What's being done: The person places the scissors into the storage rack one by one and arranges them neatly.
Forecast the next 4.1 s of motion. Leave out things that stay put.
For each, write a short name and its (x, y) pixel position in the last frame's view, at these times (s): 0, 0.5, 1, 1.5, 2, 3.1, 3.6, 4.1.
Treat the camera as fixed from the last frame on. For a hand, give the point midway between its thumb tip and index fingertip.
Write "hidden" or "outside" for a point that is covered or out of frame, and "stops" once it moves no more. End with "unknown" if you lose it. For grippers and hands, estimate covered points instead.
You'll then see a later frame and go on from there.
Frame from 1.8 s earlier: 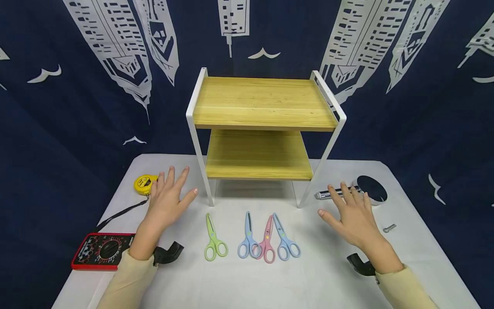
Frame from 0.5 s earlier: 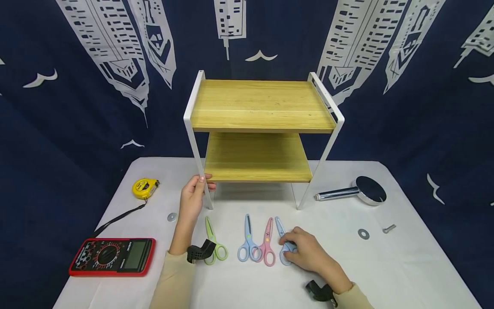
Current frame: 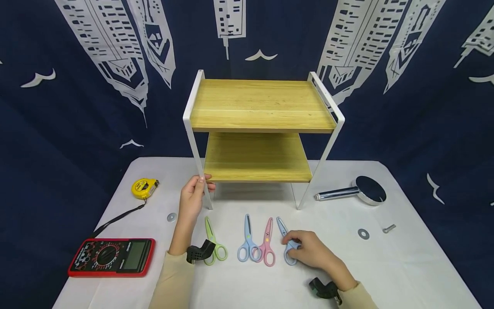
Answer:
light blue scissors: (289, 240) (289, 241) (275, 220) (237, 126) (212, 99) stops
right hand: (292, 249) (292, 247) (280, 230) (240, 137) (214, 100) (210, 100) (221, 97) (260, 193)

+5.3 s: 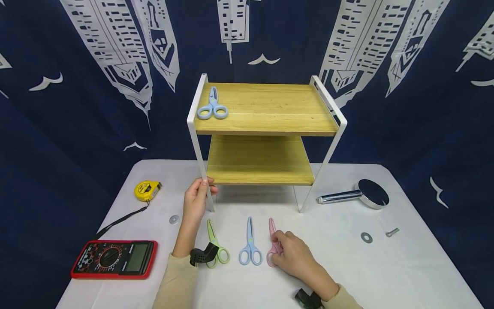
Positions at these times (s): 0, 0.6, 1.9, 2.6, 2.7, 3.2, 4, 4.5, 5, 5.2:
pink scissors: (275, 243) (278, 244) (270, 226) (258, 114) (254, 105) (243, 99) (242, 104) stops
right hand: (279, 249) (282, 249) (275, 235) (258, 124) (254, 112) (243, 101) (243, 106) (246, 104) (260, 144) (259, 184)

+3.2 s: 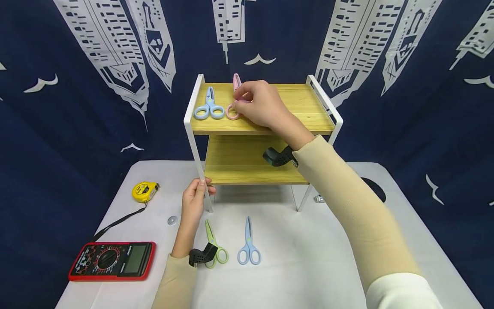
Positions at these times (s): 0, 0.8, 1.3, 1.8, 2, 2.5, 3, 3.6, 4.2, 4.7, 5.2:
light blue scissors: (249, 244) (249, 244) (249, 244) (249, 244) (249, 244) (248, 242) (250, 243) (256, 244) (257, 247) (251, 247) (252, 224)
right hand: (240, 101) (239, 106) (242, 104) (256, 143) (256, 184) (253, 245) (257, 251) (263, 251) (265, 256) (259, 258) (260, 234)

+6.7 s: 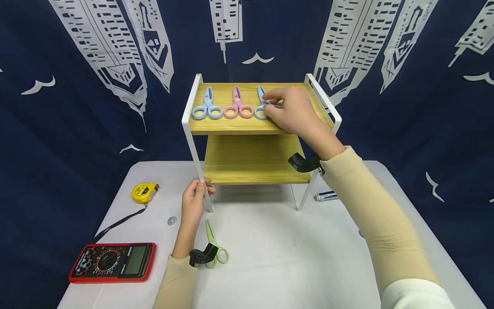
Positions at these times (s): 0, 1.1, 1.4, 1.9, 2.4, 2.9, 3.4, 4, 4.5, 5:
light green scissors: (213, 243) (213, 243) (212, 243) (213, 244) (223, 248) (248, 244) (277, 211) (308, 115) (295, 103) (295, 103)
right hand: (271, 102) (237, 214) (219, 249) (217, 259) (231, 259) (254, 251) (282, 221) (309, 127) (298, 103) (301, 107)

